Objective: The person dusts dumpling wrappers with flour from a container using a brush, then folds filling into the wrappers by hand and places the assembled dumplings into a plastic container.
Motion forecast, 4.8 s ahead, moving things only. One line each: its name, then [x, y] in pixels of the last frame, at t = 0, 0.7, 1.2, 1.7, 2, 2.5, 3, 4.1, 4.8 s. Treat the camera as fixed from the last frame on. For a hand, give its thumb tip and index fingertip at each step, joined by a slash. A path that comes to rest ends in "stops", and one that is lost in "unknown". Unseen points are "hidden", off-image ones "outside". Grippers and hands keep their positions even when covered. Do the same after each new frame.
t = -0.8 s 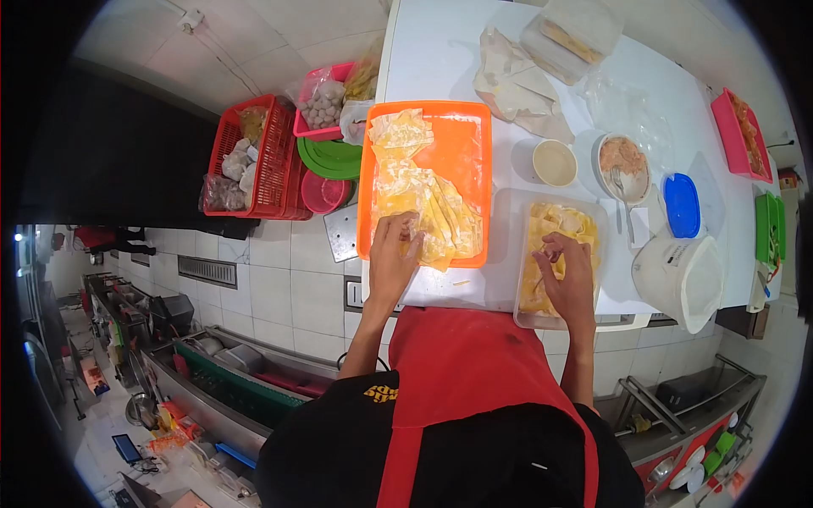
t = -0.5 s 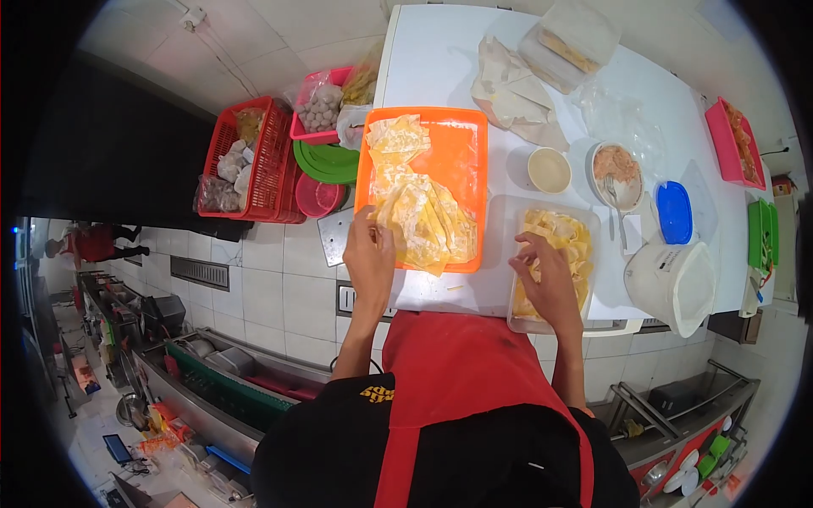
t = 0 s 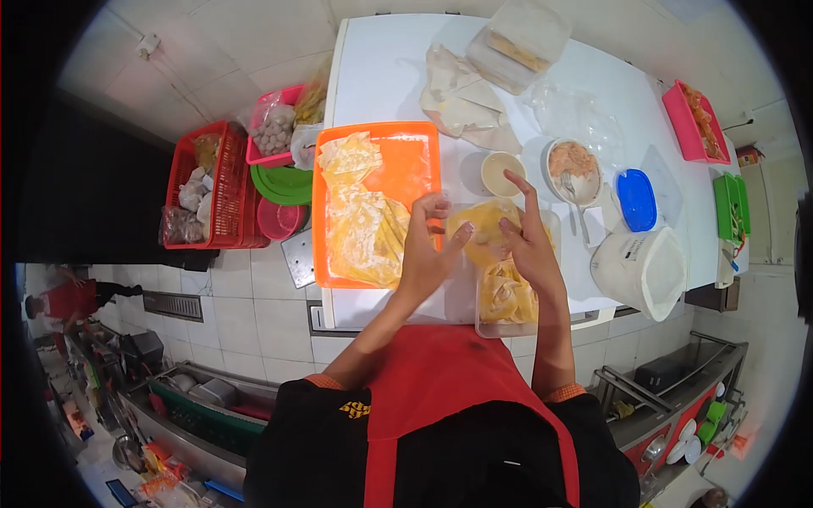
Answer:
yellow folded dumpling: [483, 229] [459, 208] [471, 217] [471, 218] [470, 223] [462, 219] [467, 226] [563, 338] [531, 290]
left hand: [469, 224]/[453, 198] [476, 213]/[473, 200] [485, 210]/[484, 200] [477, 208]/[478, 196] [467, 207]/[474, 195] [476, 226]/[472, 213] [488, 238]/[475, 224] [524, 356]/[536, 333] [513, 302]/[521, 290]
right hand: [498, 214]/[512, 170] [530, 200]/[501, 182] [528, 207]/[499, 192] [497, 218]/[525, 192] [502, 222]/[521, 205] [488, 228]/[523, 190] [489, 217]/[516, 191] [582, 326]/[587, 320] [539, 296]/[542, 280]

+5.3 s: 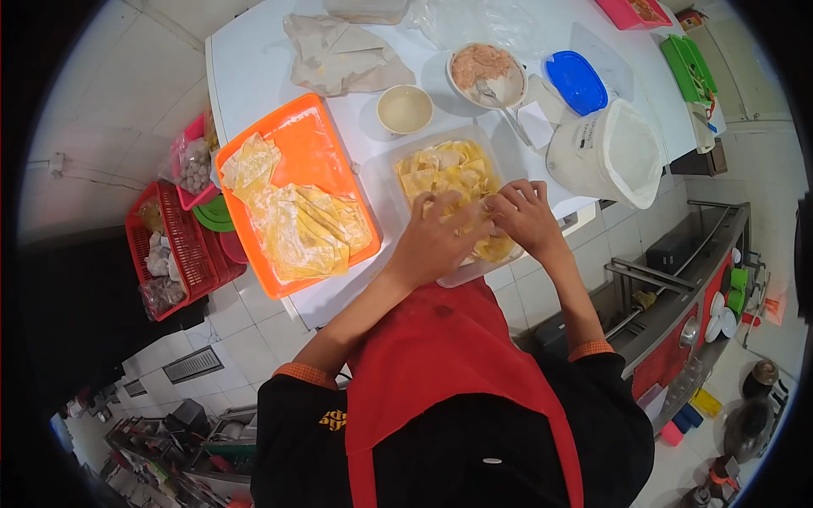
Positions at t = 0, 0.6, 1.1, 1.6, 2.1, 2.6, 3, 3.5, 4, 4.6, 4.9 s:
flour-dusted yellow folded dumpling: hidden hidden hidden [316, 223] [313, 206] [343, 153] [348, 150] [355, 144] [332, 168] [328, 175] [331, 178]
left hand: [477, 243]/[484, 224] [431, 218]/[436, 200] [294, 242]/[286, 238] [287, 229]/[305, 207] [319, 192]/[310, 180] [363, 143]/[360, 132] [367, 138]/[365, 129] [343, 162]/[352, 138] [331, 147]/[339, 132] [343, 163]/[346, 150] [342, 171]/[335, 159]
right hand: [491, 218]/[490, 202] [500, 214]/[501, 194] [416, 241]/[414, 225] [326, 221]/[317, 158] [434, 110]/[405, 95] [436, 111]/[408, 103] [416, 121]/[369, 117] [381, 120]/[404, 69] [357, 153]/[375, 101] [372, 158]/[391, 102] [354, 173]/[372, 101]

